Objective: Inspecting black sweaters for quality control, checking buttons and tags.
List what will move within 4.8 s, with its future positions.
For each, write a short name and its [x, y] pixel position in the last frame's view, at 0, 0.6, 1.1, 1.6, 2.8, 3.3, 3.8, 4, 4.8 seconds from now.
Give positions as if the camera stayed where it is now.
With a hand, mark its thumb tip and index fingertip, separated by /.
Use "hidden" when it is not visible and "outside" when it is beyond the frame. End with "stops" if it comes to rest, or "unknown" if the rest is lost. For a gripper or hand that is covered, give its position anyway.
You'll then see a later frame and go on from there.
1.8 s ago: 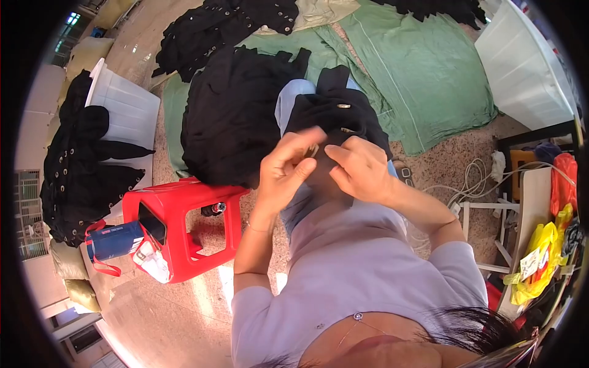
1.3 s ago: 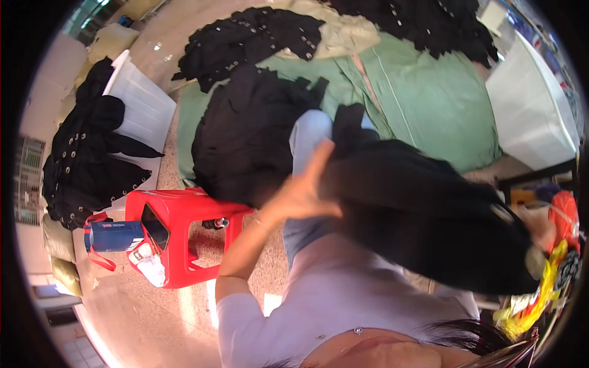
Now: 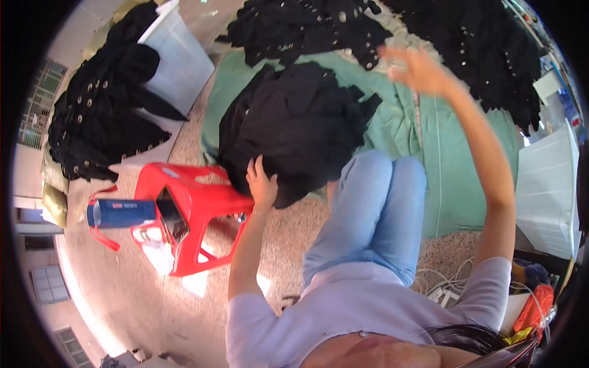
black buttoned sweater: [293, 129] [293, 135] [341, 117] [397, 211] [381, 228] [383, 239] [381, 234] [375, 245] [364, 238]
left hand: [275, 175]/[261, 154] [248, 154]/[246, 147] unknown
right hand: [396, 70]/[387, 52] [401, 224]/[400, 210] [417, 163]/[486, 97] [447, 215]/[456, 196] [468, 198]/[475, 190] [362, 271]/[366, 270] [364, 255]/[366, 251] [358, 258]/[363, 236] [398, 240]/[399, 232]

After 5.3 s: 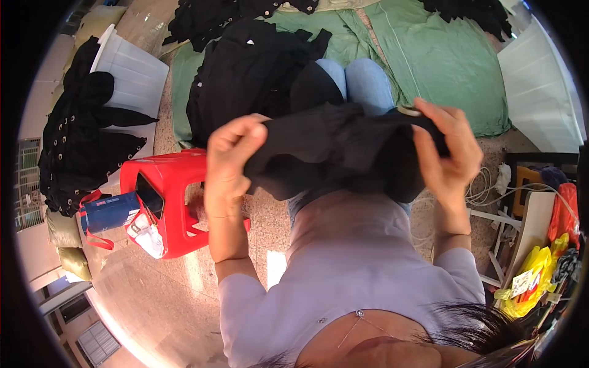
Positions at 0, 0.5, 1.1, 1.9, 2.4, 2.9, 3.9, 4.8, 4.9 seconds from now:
black buttoned sweater: [331, 152] [346, 139] [344, 160] [343, 157] [339, 151] [346, 139] [373, 135] [331, 140] [333, 145]
left hand: [259, 127]/[266, 123] [309, 127]/[314, 130] [319, 145]/[314, 134] [309, 144]/[316, 129] [250, 148]/[251, 148] [312, 128]/[321, 122] [308, 136]/[303, 130] [233, 138]/[232, 126] [229, 141]/[226, 123]
right hand: [418, 126]/[423, 102] [338, 153]/[332, 142] [334, 153]/[322, 131] [343, 138]/[342, 121] [401, 129]/[400, 112] [350, 153]/[343, 142] [320, 149]/[331, 138] [371, 125]/[366, 110] [375, 132]/[368, 112]

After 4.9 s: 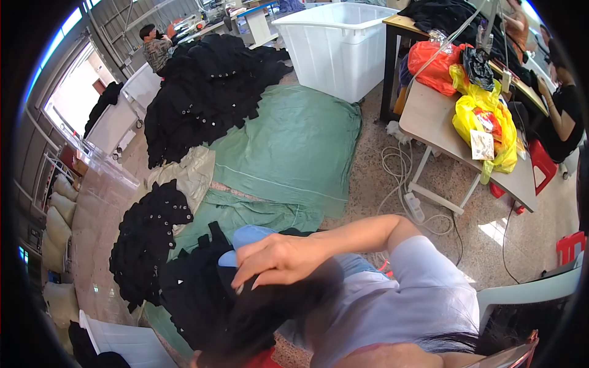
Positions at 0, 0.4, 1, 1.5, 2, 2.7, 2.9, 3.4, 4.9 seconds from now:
black buttoned sweater: [271, 302] [280, 271] [278, 267] [282, 269] [277, 270] [281, 290] [274, 300] [257, 295] [273, 298]
left hand: [229, 350]/[217, 342] [238, 323]/[243, 318] [246, 313]/[237, 306] [254, 316]/[246, 314] [254, 315]/[248, 316] [244, 334]/[241, 337] [235, 347]/[228, 341] [245, 307]/[248, 305] [247, 320]/[242, 320]
right hand: [260, 286]/[246, 283] [266, 328]/[261, 321] [267, 315]/[255, 311] [271, 317]/[260, 305] [267, 316]/[263, 305] [274, 272]/[265, 270] [267, 271]/[258, 265] [277, 302]/[264, 306] [269, 269]/[251, 269]

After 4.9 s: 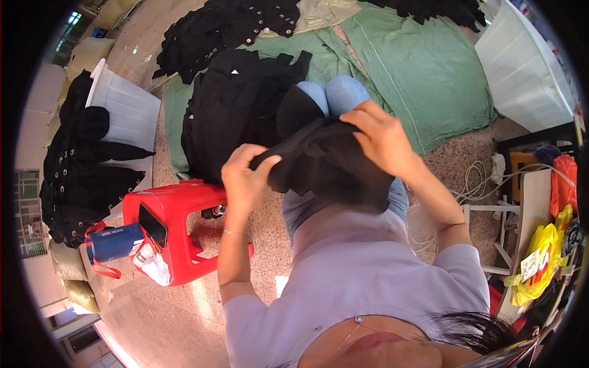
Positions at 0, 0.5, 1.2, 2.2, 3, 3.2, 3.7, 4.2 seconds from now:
black buttoned sweater: [327, 161] [324, 167] [360, 147] [352, 147] [351, 137] [343, 147] [444, 188] outside
left hand: [277, 157]/[272, 153] [270, 150]/[275, 146] [288, 147]/[286, 146] [286, 158]/[281, 152] [293, 148]/[296, 142] [311, 186]/[311, 179] [394, 221]/[410, 192] unknown
right hand: [353, 135]/[342, 118] [378, 151]/[369, 134] [316, 197]/[315, 187] [305, 176]/[304, 156] [320, 169]/[322, 153] [334, 184]/[335, 171] [566, 100]/[561, 91] outside

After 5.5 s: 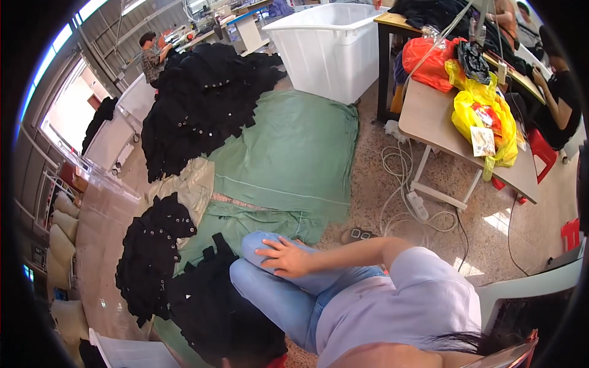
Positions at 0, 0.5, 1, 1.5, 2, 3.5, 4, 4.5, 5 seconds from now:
black buttoned sweater: [216, 313] [161, 331] [290, 309] [297, 293] [293, 288] [300, 301] [305, 286] [297, 307] [280, 313]
left hand: [205, 332]/[194, 336] outside [212, 306]/[211, 307] [248, 313]/[242, 310] [227, 332]/[223, 332] [268, 323]/[262, 320] [272, 317]/[254, 310] outside [239, 321]/[237, 310]
right hand: [277, 275]/[262, 267] [188, 354]/[136, 320] [273, 267]/[267, 266] [297, 221]/[296, 213] [359, 105]/[354, 94] [280, 321]/[272, 309] [262, 311]/[261, 300] [278, 284]/[263, 276] [286, 315]/[276, 313]

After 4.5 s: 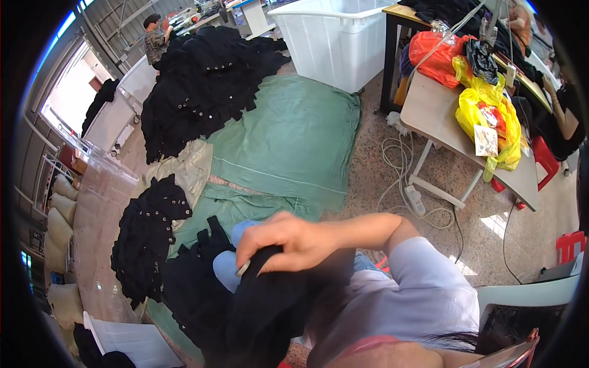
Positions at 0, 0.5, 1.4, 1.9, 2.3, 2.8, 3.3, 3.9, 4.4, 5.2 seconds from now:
black buttoned sweater: [276, 304] [271, 303] [280, 309] [276, 309] [277, 308] [266, 317] [275, 310] [281, 312] [281, 303] [265, 312]
left hand: outside [226, 314]/[224, 303] [260, 309]/[251, 305] [254, 308]/[246, 310] [244, 341]/[244, 343] [237, 320]/[239, 314] [258, 307]/[246, 302] [264, 315]/[255, 311] [256, 314]/[247, 304] [238, 320]/[241, 315]
right hand: [260, 279]/[245, 271] [271, 309]/[261, 307] [274, 304]/[244, 299] [257, 301]/[251, 293] [286, 250]/[266, 249] [281, 275]/[264, 276] [269, 300]/[257, 303] [277, 307]/[266, 302] [263, 279]/[246, 279] [280, 268]/[264, 266]

